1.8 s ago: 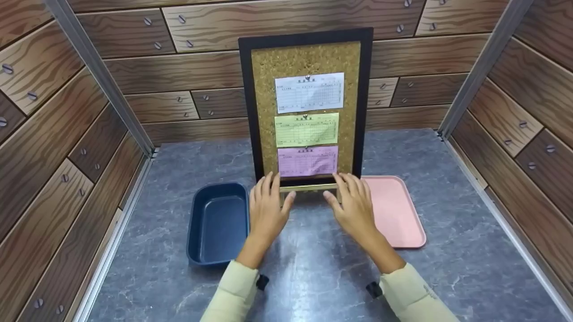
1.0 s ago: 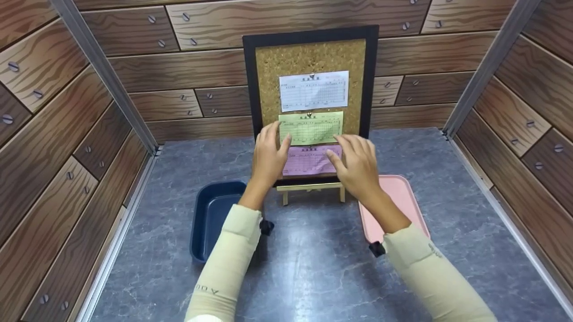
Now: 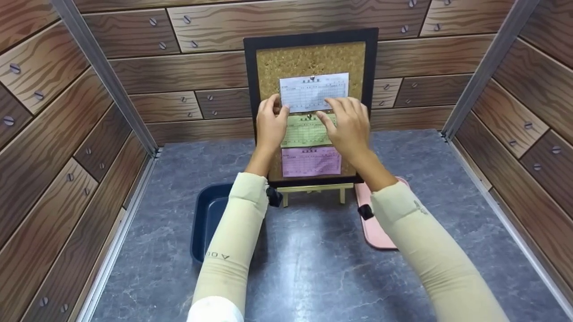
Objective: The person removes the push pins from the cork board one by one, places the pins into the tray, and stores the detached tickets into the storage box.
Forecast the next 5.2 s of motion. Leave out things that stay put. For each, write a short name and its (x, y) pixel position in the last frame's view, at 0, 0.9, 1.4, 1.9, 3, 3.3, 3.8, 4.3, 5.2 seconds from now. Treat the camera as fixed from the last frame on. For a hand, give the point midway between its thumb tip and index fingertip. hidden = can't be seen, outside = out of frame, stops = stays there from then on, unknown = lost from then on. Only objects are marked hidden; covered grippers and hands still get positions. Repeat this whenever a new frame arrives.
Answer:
white paper ticket: (314, 92) (314, 92) (314, 93) (312, 94) (309, 94) (308, 97) (301, 109) (285, 121) (254, 163)
small metal push pin: (312, 78) (312, 78) (313, 78) (312, 78) (317, 82) (329, 87) (352, 114) (370, 140) (394, 183)
left hand: (291, 107) (292, 103) (293, 103) (292, 102) (285, 105) (284, 109) (277, 124) (263, 140) (235, 185)
right hand: (328, 112) (322, 89) (320, 85) (319, 85) (324, 90) (335, 95) (358, 120) (376, 145) (399, 186)

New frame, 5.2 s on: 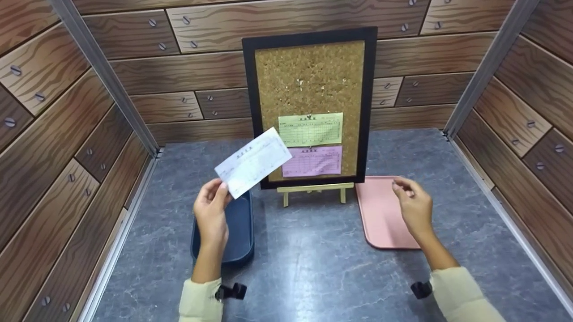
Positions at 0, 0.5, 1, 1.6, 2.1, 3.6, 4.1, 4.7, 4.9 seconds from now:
white paper ticket: (253, 163) (231, 186) (216, 203) (215, 214) (221, 215) (224, 222) stops
small metal push pin: (394, 182) (402, 202) (401, 213) (399, 215) (396, 218) (384, 228) stops
left hand: (235, 186) (217, 210) (208, 225) (210, 231) (219, 228) (260, 191) (274, 166) (287, 146) (288, 141)
right hand: (399, 185) (408, 205) (407, 214) (404, 217) (401, 219) (377, 199) (366, 186) (345, 171) (340, 164)

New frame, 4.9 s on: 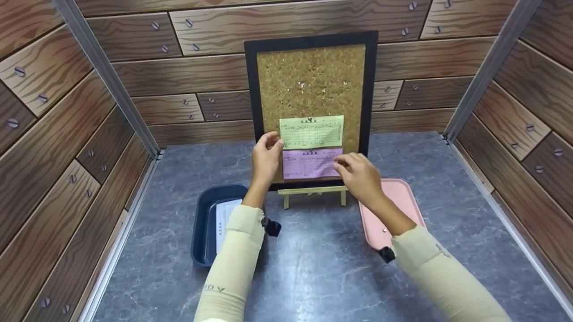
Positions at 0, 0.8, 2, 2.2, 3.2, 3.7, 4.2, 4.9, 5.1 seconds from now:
green paper ticket: (312, 131) (313, 132) (312, 132) (312, 132) (312, 132) (311, 133) (312, 133) (304, 135) (298, 140)
small metal push pin: (310, 118) (310, 118) (310, 118) (311, 118) (310, 119) (309, 119) (311, 123) (325, 131) (336, 136)
left hand: (289, 143) (292, 138) (290, 135) (291, 135) (290, 135) (291, 135) (291, 135) (284, 143) (278, 150)
right hand: (341, 167) (332, 136) (318, 124) (318, 125) (317, 126) (316, 126) (318, 129) (333, 136) (343, 143)

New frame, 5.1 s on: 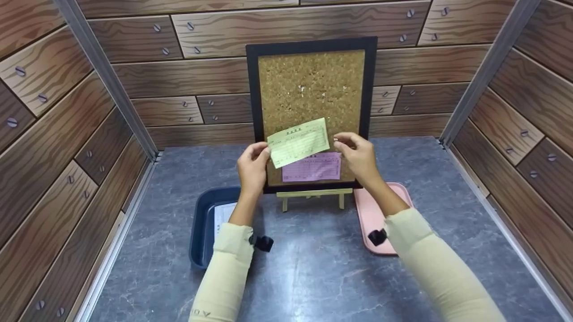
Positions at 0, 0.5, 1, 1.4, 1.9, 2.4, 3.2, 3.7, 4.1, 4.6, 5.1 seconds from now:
green paper ticket: (298, 143) (282, 156) (263, 172) (242, 184) (229, 202) (219, 213) (222, 225) (232, 229) stops
small metal push pin: (336, 140) (361, 155) (378, 174) (387, 191) (396, 208) (395, 218) (391, 224) (380, 231) stops
left hand: (278, 152) (262, 170) (243, 188) (225, 201) (213, 220) (208, 233) (216, 237) (220, 238) (232, 223) (258, 205) (276, 190)
right hand: (342, 146) (366, 161) (382, 179) (390, 192) (399, 209) (399, 219) (396, 226) (394, 224) (387, 213) (375, 195) (359, 183)

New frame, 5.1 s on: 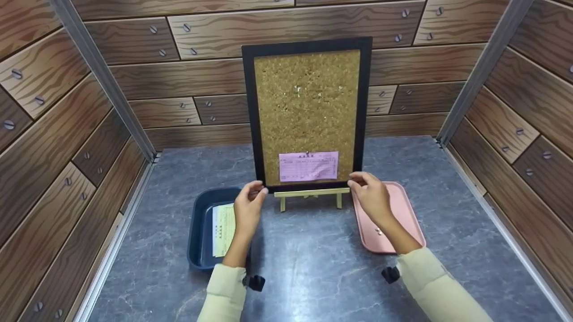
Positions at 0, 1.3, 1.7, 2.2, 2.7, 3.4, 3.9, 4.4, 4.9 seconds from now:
left hand: (273, 190) (286, 169) stops
right hand: (356, 183) (323, 163) (321, 161) (316, 159) stops

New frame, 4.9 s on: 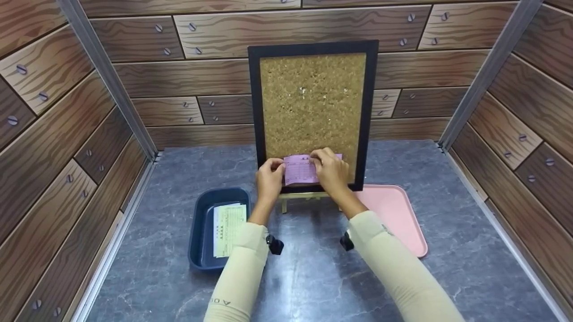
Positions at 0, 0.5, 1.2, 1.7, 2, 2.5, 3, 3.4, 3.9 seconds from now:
purple paper ticket: (312, 168) (312, 169) (311, 170) (302, 174) (283, 180) (255, 191) (233, 201) (223, 212) (216, 223)
small metal push pin: (312, 157) (317, 158) (330, 157) (347, 165) (364, 172) (382, 189) (390, 200) (395, 212) (397, 221)
left hand: (292, 168) (293, 169) (292, 173) (279, 180) (261, 189) (236, 205) (217, 218) (210, 230) (208, 237)
right hand: (318, 162) (323, 163) (337, 162) (354, 170) (370, 177) (387, 193) (395, 203) (400, 214) (402, 223)

